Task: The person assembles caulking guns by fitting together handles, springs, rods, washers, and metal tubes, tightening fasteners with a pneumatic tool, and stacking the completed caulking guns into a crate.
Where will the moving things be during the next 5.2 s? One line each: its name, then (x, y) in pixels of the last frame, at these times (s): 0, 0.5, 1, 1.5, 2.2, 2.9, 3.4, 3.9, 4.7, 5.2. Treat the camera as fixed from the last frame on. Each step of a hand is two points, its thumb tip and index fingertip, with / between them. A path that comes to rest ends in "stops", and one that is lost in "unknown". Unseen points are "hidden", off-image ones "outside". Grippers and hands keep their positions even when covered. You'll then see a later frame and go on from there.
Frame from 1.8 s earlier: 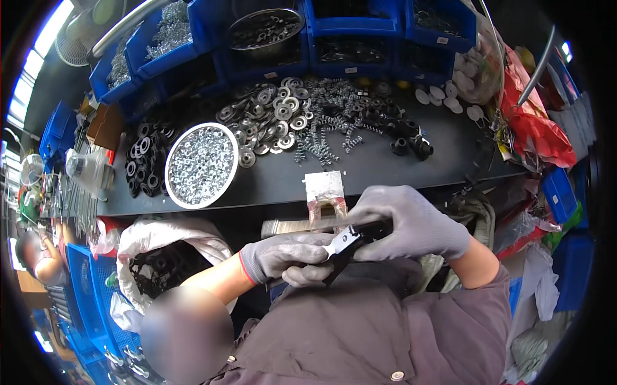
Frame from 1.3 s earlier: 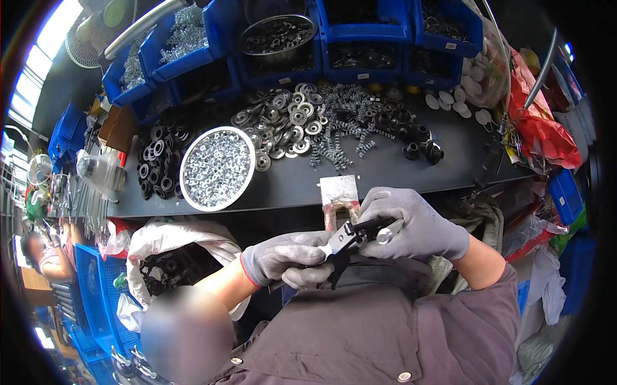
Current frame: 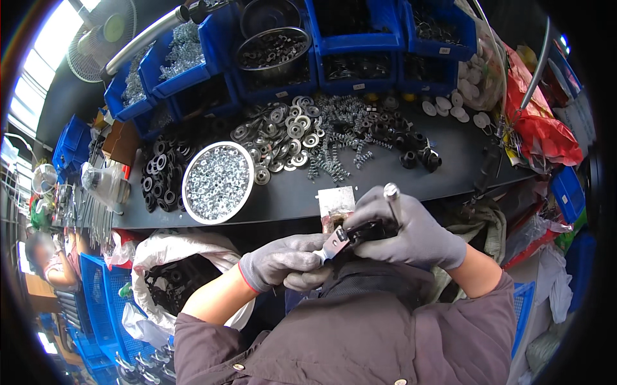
black caulking gun handle: (351, 239) (304, 201) (310, 212) (341, 233) (365, 249) (363, 238) (359, 236) (351, 225) (334, 229) (323, 237)
long steel rod: (393, 207) (451, 247) (430, 231) (429, 243) (429, 254) (428, 250) (413, 250) (408, 239) (400, 233) (395, 240)
left hand: (317, 256)/(351, 247) (261, 225)/(312, 211) (266, 234)/(319, 223) (290, 243)/(344, 243) (324, 258)/(369, 259) (324, 240)/(363, 248) (317, 236)/(364, 244) (315, 227)/(359, 235) (299, 232)/(346, 239) (291, 238)/(322, 251)
right hand: (362, 255)/(350, 219) (441, 234)/(438, 230) (448, 243)/(441, 229) (451, 251)/(438, 237) (442, 261)/(431, 250) (433, 259)/(424, 247) (423, 261)/(412, 252) (416, 249)/(409, 235) (409, 244)/(402, 227) (404, 256)/(393, 245)

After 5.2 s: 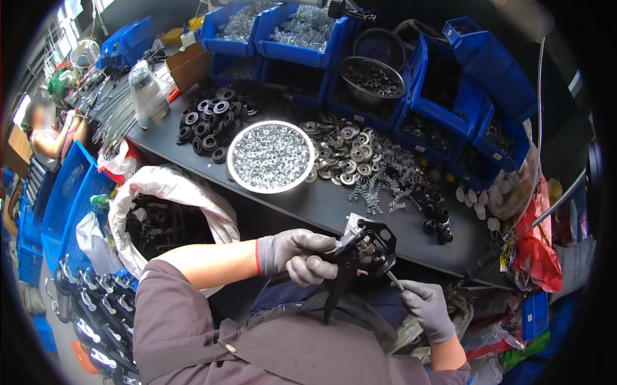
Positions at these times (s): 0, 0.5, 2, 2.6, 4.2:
black caulking gun handle: (362, 249) (351, 258) (320, 276) (308, 262) (294, 254)
long steel rod: (397, 283) (383, 289) hidden (352, 292) (374, 278)
left hand: (333, 239)/(355, 261) (326, 247)/(352, 273) (286, 271)/(302, 292) (278, 253)/(308, 270) (257, 250)/(309, 265)
right hand: (398, 299)/(393, 286) (388, 301)/(381, 291) (316, 292)/(317, 271) (363, 310)/(385, 285) (405, 294)/(404, 284)

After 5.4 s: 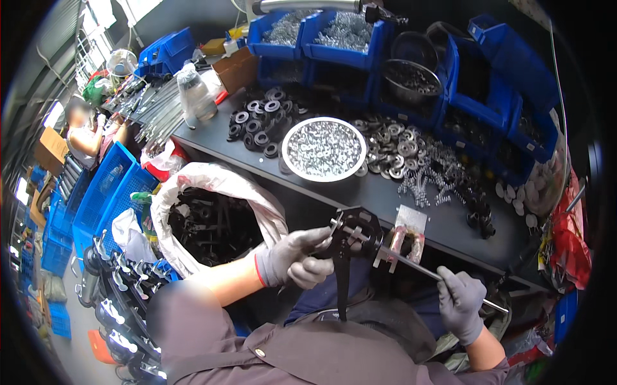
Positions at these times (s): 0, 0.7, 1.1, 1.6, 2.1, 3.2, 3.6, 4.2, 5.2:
black caulking gun handle: (355, 234) (362, 236) (371, 244) (366, 258) (330, 218) (386, 117) (412, 136) (411, 127) (392, 263)
long steel rod: (424, 270) (424, 277) (433, 277) (421, 282) (399, 217) (401, 150) (425, 181) (432, 186) (387, 257)
left hand: (327, 227)/(363, 245) (328, 228)/(365, 244) (340, 236)/(376, 259) (342, 246)/(374, 273) (288, 235)/(346, 216) (380, 156)/(369, 115) (402, 176)/(394, 129) (397, 173)/(390, 121) (380, 305)/(400, 289)
right hand: (444, 279)/(443, 266) (445, 296)/(446, 285) (452, 293)/(450, 280) (447, 291)/(443, 281) (466, 234)/(487, 202) (439, 238)/(436, 216) (432, 239)/(416, 220) (440, 240)/(423, 229) (376, 280)/(379, 282)

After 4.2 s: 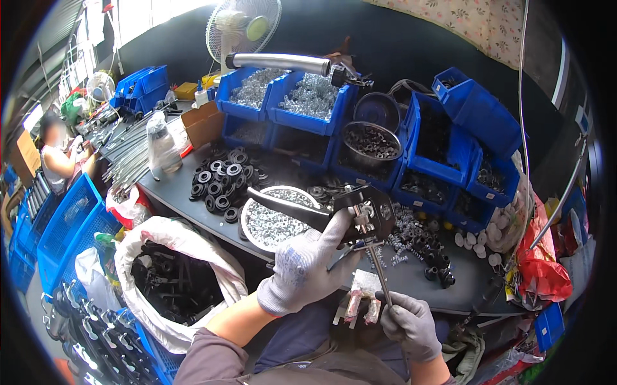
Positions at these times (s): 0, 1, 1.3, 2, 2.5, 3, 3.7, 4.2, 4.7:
black caulking gun handle: (361, 216) (347, 326) (348, 319) (360, 317) stops
long steel rod: (378, 269) (344, 318) (354, 311) (365, 310) stops
small steel coil spring: hidden hidden hidden hidden (349, 224) (355, 312) hidden hidden hidden
black round cup cap: hidden hidden hidden hidden hidden (465, 374) (402, 266) (408, 271) (399, 266)
black ring washer: hidden hidden hidden hidden hidden hidden hidden (227, 224) (361, 315)
left hand: (347, 251)/(341, 206) (339, 362)/(358, 348) (337, 341)/(350, 335) (353, 260)/(357, 245) (350, 227)/(354, 221) (353, 316)/(364, 308) (234, 233)/(233, 228) (235, 225)/(227, 221) (353, 326)/(366, 301)
right hand: (392, 306)/(376, 295) (337, 334)/(341, 336) (328, 341)/(331, 337) (426, 375)/(424, 376) outside/(427, 381) (474, 369)/(473, 372) (396, 280)/(401, 275) (400, 283)/(405, 277) (396, 280)/(398, 272)

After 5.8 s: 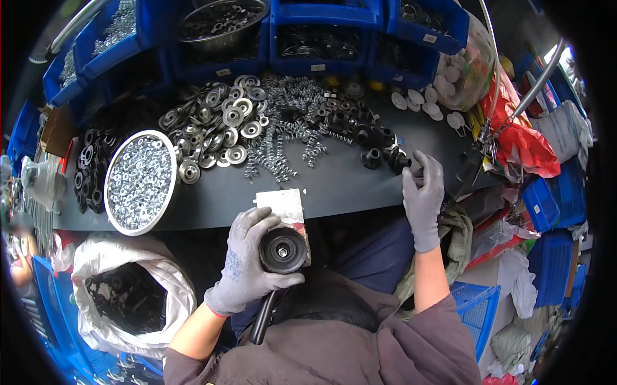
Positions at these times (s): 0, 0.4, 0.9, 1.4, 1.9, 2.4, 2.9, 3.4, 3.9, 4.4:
black round cup cap: (283, 250) (294, 246) (297, 250) (298, 248) (283, 251) (301, 243) (300, 243) (301, 246) (302, 248) (305, 249)
black plug with holes: (403, 162) (415, 178) (280, 243) (287, 249) stops
black pneumatic driver: (469, 167) (469, 167) (469, 167) (469, 167) (469, 167) (465, 201) (424, 246) (390, 264) (316, 242) (286, 256)
left hand: (299, 280)/(274, 220) (308, 272)/(291, 214) (312, 272)/(297, 218) (310, 269)/(294, 220) (300, 273)/(287, 225) (315, 270)/(301, 216) (314, 268)/(298, 219) (315, 268)/(297, 218) (315, 271)/(299, 223) (316, 270)/(302, 224)
right hand: (410, 172)/(414, 158) (414, 179)/(417, 165) (298, 259)/(291, 249) (302, 273)/(301, 258) (428, 185)/(468, 173) (449, 199)/(459, 180) (414, 266)/(433, 162) (373, 272)/(406, 186) (303, 253)/(320, 151) (286, 267)/(310, 178)

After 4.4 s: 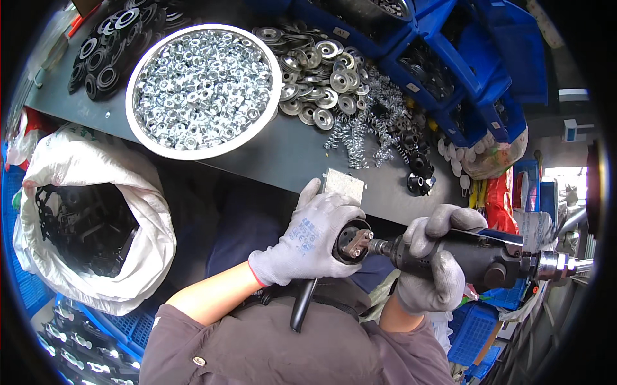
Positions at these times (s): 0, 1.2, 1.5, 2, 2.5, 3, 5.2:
black round cup cap: (353, 242) (347, 239) (344, 233) (339, 234) (338, 239) (335, 242) hidden
black pneumatic driver: (463, 258) (472, 264) (500, 282) (458, 261) (487, 248) stops
left hand: (353, 263)/(362, 218) (347, 264)/(357, 214) (344, 261)/(353, 210) (339, 261)/(352, 207) (334, 277)/(354, 208) (338, 263)/(355, 216) (396, 255)/(391, 257)
right hand: (439, 265)/(469, 207) (427, 231)/(435, 183) (419, 226)/(435, 190) (438, 245)/(450, 236) (360, 238)/(358, 235) (269, 219)/(269, 210) (404, 265)/(419, 247)

